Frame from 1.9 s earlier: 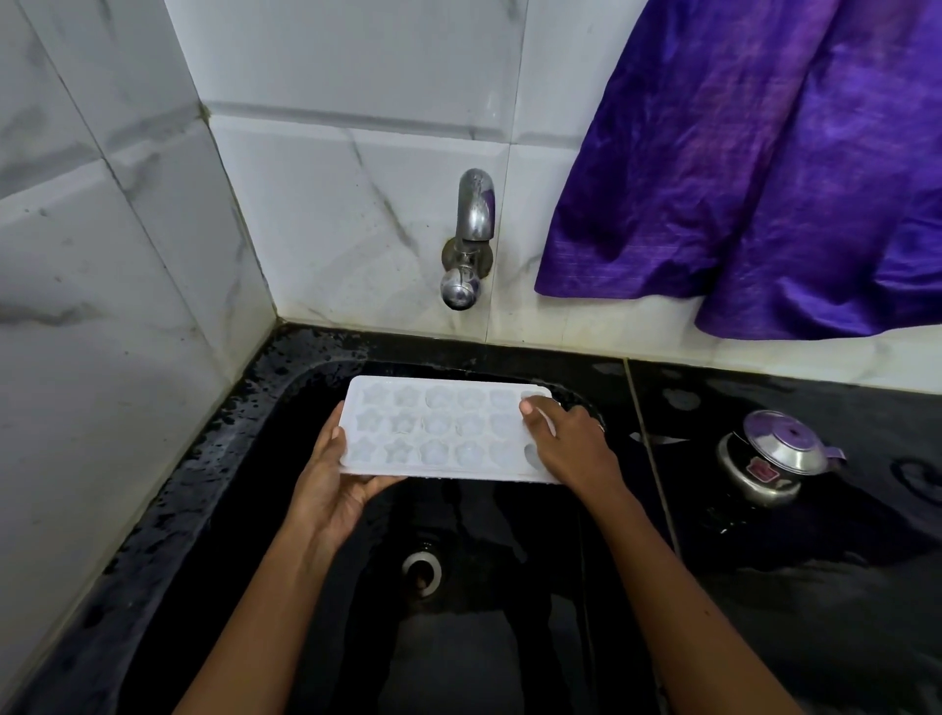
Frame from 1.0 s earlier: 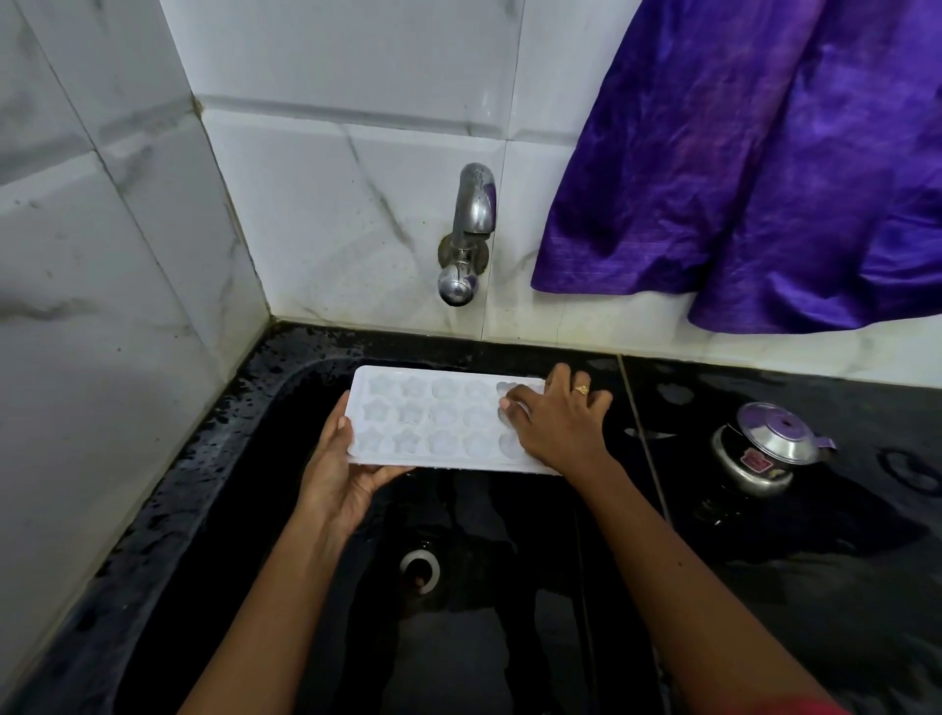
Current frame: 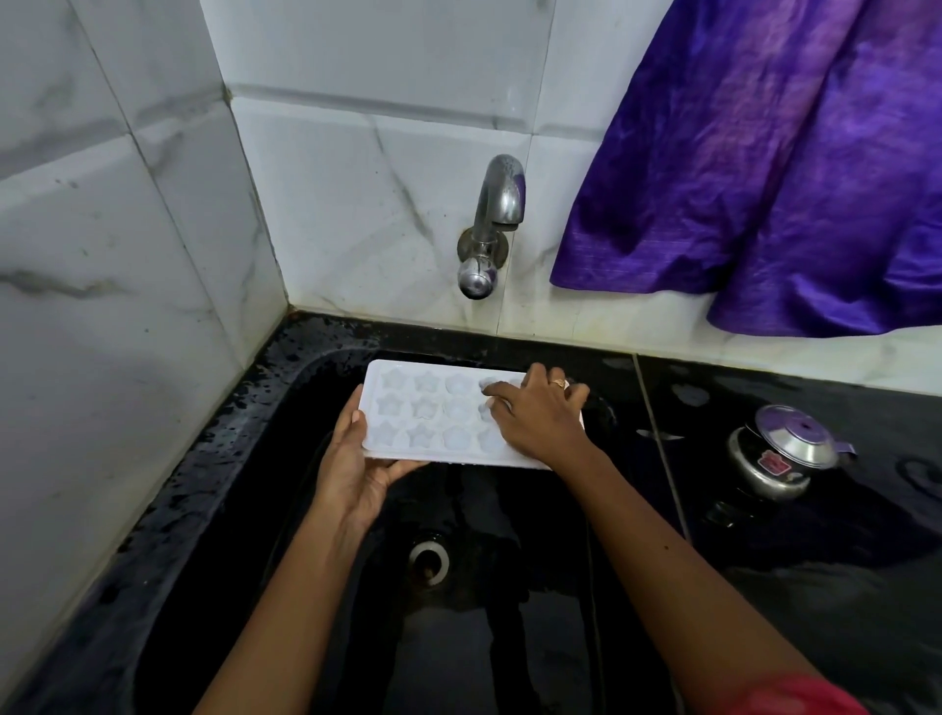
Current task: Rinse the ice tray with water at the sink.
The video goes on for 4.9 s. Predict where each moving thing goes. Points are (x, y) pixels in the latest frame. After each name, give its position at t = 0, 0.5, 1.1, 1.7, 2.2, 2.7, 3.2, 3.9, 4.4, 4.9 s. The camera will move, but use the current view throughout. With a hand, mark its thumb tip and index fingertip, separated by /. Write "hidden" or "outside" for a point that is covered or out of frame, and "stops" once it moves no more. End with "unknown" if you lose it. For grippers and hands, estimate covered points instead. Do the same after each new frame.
white plastic ice tray: (473, 414) (468, 417) (474, 416) (478, 416) (479, 419) (483, 423) (483, 425) (484, 425) (485, 431) (470, 433)
left hand: (364, 405)/(376, 380) (359, 408)/(373, 384) (367, 406)/(381, 383) (370, 406)/(383, 382) (370, 409)/(384, 386) (381, 412)/(390, 388) (380, 418)/(387, 393) (382, 422)/(388, 396) (383, 427)/(389, 401) (367, 425)/(375, 401)
right hand: (493, 391)/(480, 381) (477, 393)/(475, 386) (489, 403)/(452, 378) (493, 401)/(454, 378) (490, 403)/(454, 382) (466, 399)/(432, 379) (465, 400)/(432, 385) (439, 404)/(404, 383) (430, 407)/(401, 386) (518, 409)/(471, 385)

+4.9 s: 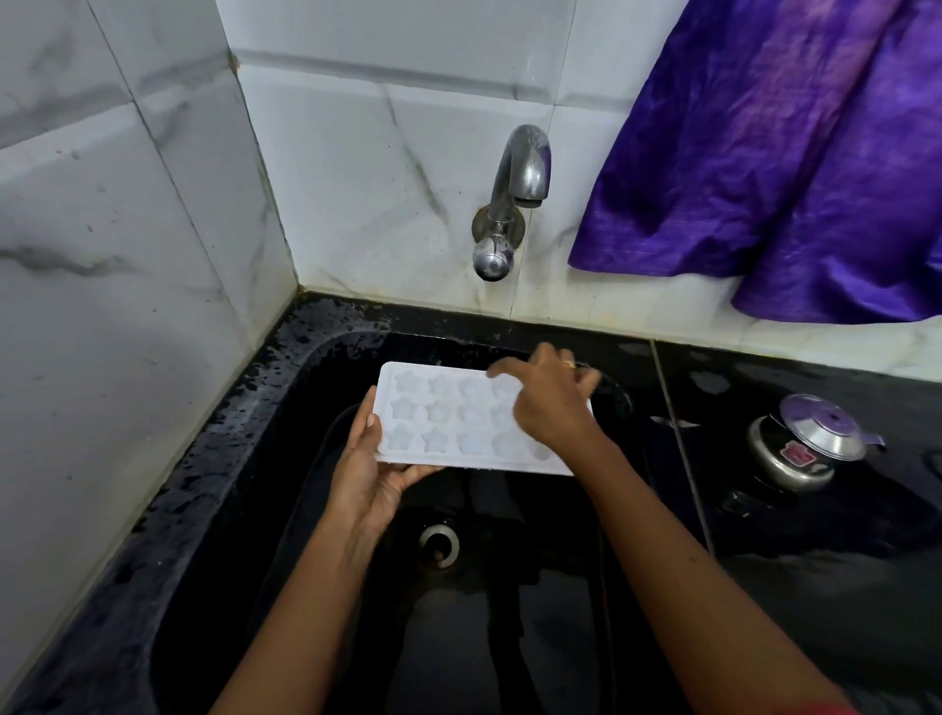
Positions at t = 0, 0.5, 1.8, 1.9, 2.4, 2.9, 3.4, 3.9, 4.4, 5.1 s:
right hand: (533, 395)/(485, 369) (567, 423)/(547, 405) (554, 422)/(517, 401) (555, 426)/(514, 404) (544, 423)/(517, 403) (542, 419)/(505, 392) (544, 422)/(490, 403) (545, 427)/(494, 403) (520, 423)/(467, 398) (521, 425)/(472, 395)

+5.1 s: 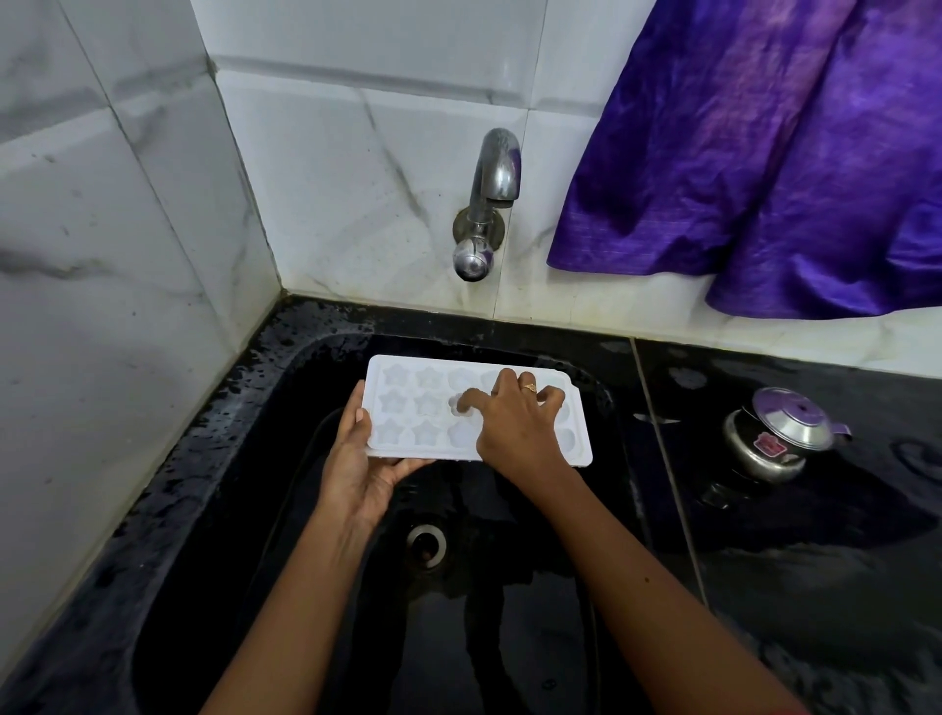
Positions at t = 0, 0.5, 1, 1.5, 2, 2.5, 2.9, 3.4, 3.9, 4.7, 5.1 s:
white plastic ice tray: (474, 410) (478, 410) (474, 410) (478, 412) (477, 414) (468, 416) (461, 413) (453, 411) (454, 409) (457, 407) (462, 407)
left hand: (369, 402)/(378, 379) (370, 405)/(379, 382) (367, 406)/(376, 380) (367, 409)/(374, 382) (366, 410)/(371, 382) (360, 411)/(372, 384) (356, 409)/(368, 382) (344, 405)/(358, 380) (343, 403)/(356, 379) (346, 400)/(359, 373) (352, 396)/(364, 372)
right hand: (502, 422)/(454, 393) (465, 422)/(418, 396) (460, 418)/(416, 392) (419, 419)/(383, 389) (414, 419)/(381, 390) (490, 423)/(446, 382) (584, 458)/(541, 432) (579, 458)/(538, 426) (585, 457)/(533, 418) (548, 453)/(503, 424) (545, 453)/(491, 412)

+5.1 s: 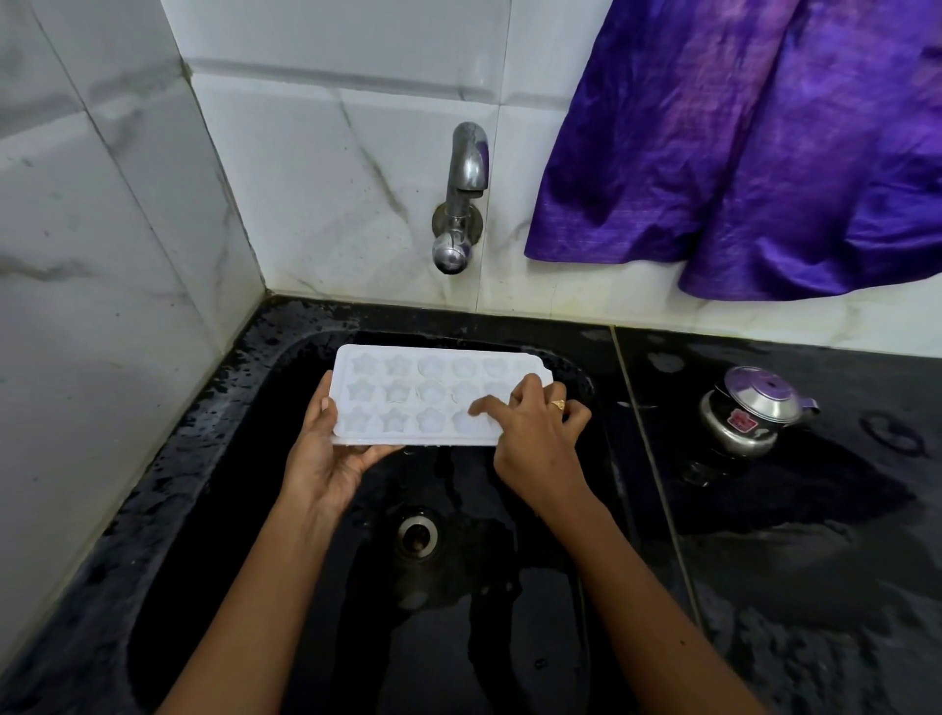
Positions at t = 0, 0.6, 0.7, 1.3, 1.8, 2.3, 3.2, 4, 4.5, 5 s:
white plastic ice tray: (445, 395) (448, 398) (449, 398) (454, 396) (457, 397) (461, 400) (463, 401) (463, 401) (445, 410) (444, 414)
left hand: (336, 389)/(347, 365) (343, 391)/(354, 370) (343, 391)/(353, 368) (344, 391)/(356, 367) (346, 394)/(360, 370) (348, 397)/(362, 373) (353, 400)/(361, 374) (351, 405)/(355, 379) (339, 413)/(359, 408) (346, 429)/(345, 407)
right hand: (525, 436)/(472, 399) (507, 443)/(463, 413) (505, 442)/(462, 412) (478, 439)/(431, 407) (476, 442)/(436, 412) (462, 440)/(417, 404) (431, 440)/(398, 407) (399, 446)/(365, 412) (538, 417)/(563, 378) (552, 430)/(555, 405)

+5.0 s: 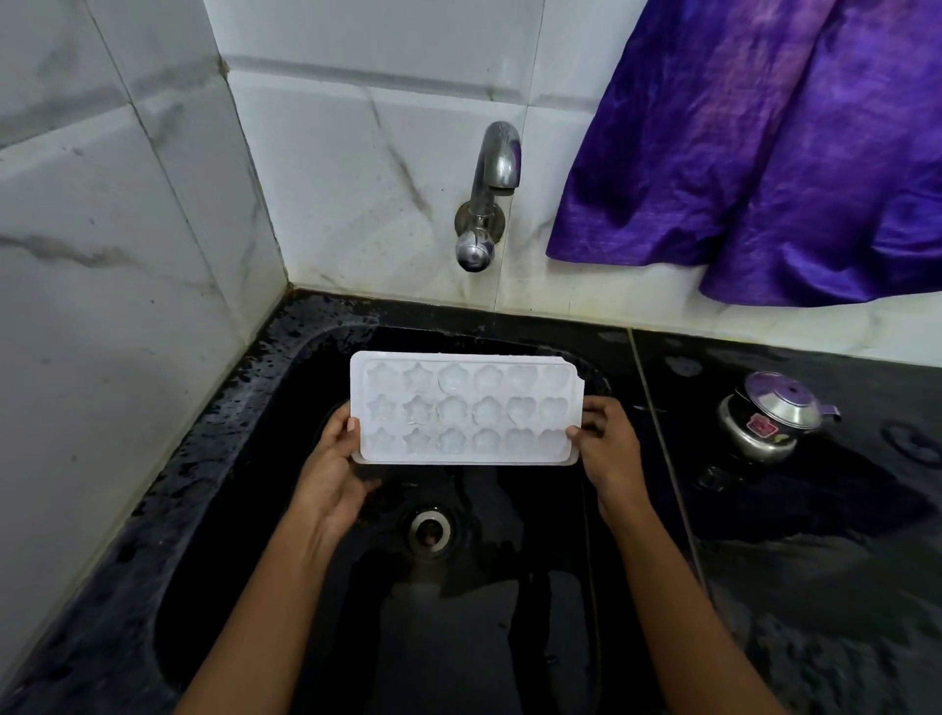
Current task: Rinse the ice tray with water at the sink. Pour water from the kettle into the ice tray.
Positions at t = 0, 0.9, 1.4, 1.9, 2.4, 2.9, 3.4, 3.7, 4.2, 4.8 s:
white plastic ice tray: (465, 408) (498, 410) (631, 466) (782, 524) (784, 532) stops
small steel kettle with purple lid: (770, 416) (770, 416) (770, 416) (770, 416) (770, 416) (773, 414) (811, 400) (897, 419) outside outside
left hand: (369, 420)/(368, 399) (390, 420)/(398, 405) (515, 457)/(508, 429) (659, 500)/(650, 483) (657, 509)/(646, 498) (761, 412)/(721, 388) (784, 395)/(744, 371) (818, 442)/(795, 396) (753, 566)/(643, 456) (763, 583)/(648, 467)
right hand: (571, 428)/(574, 403) (600, 441)/(601, 422) (741, 486)/(732, 456) (891, 546)/(859, 524) (884, 534)/(869, 521) (814, 410)/(802, 407) (863, 387)/(866, 394) outside outside outside

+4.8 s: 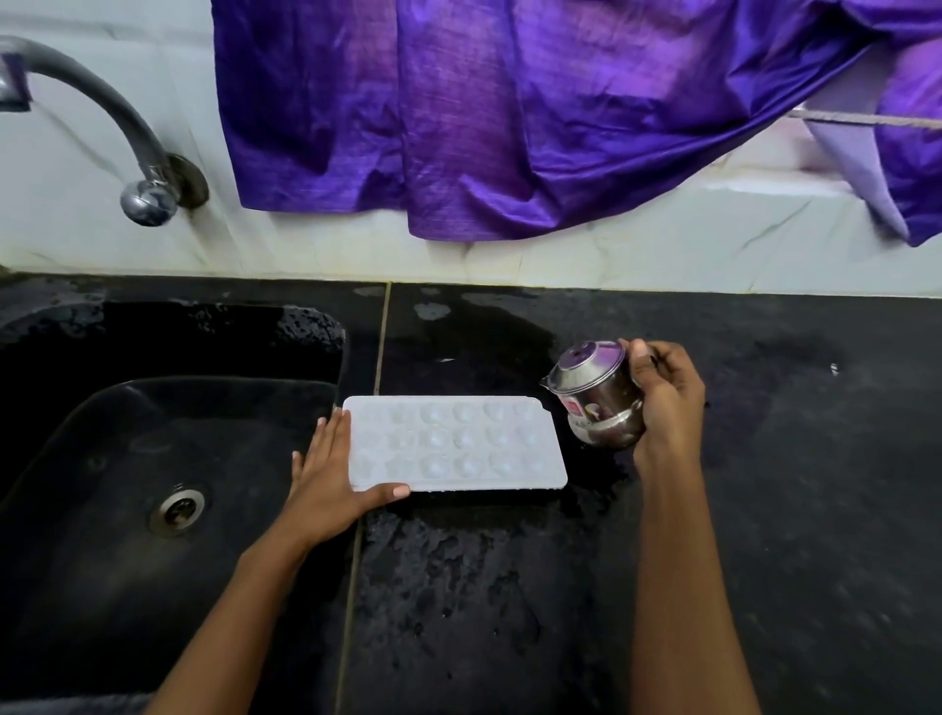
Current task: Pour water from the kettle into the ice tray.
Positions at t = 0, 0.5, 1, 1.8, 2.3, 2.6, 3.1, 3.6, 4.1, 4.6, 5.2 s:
small steel kettle with purple lid: (596, 392) (595, 386) (607, 386) (605, 387) (572, 388) (571, 389) (571, 383) (574, 385) (551, 383) (535, 385) (536, 381)
right hand: (630, 345)/(631, 352) (625, 336)/(628, 343) (639, 333)/(642, 342) (647, 337)/(647, 344) (602, 337)/(606, 341) (595, 337)/(601, 341) (594, 327)/(601, 335) (596, 329)/(604, 335) (581, 332)/(585, 335) (555, 331)/(560, 334) (552, 324)/(562, 328)

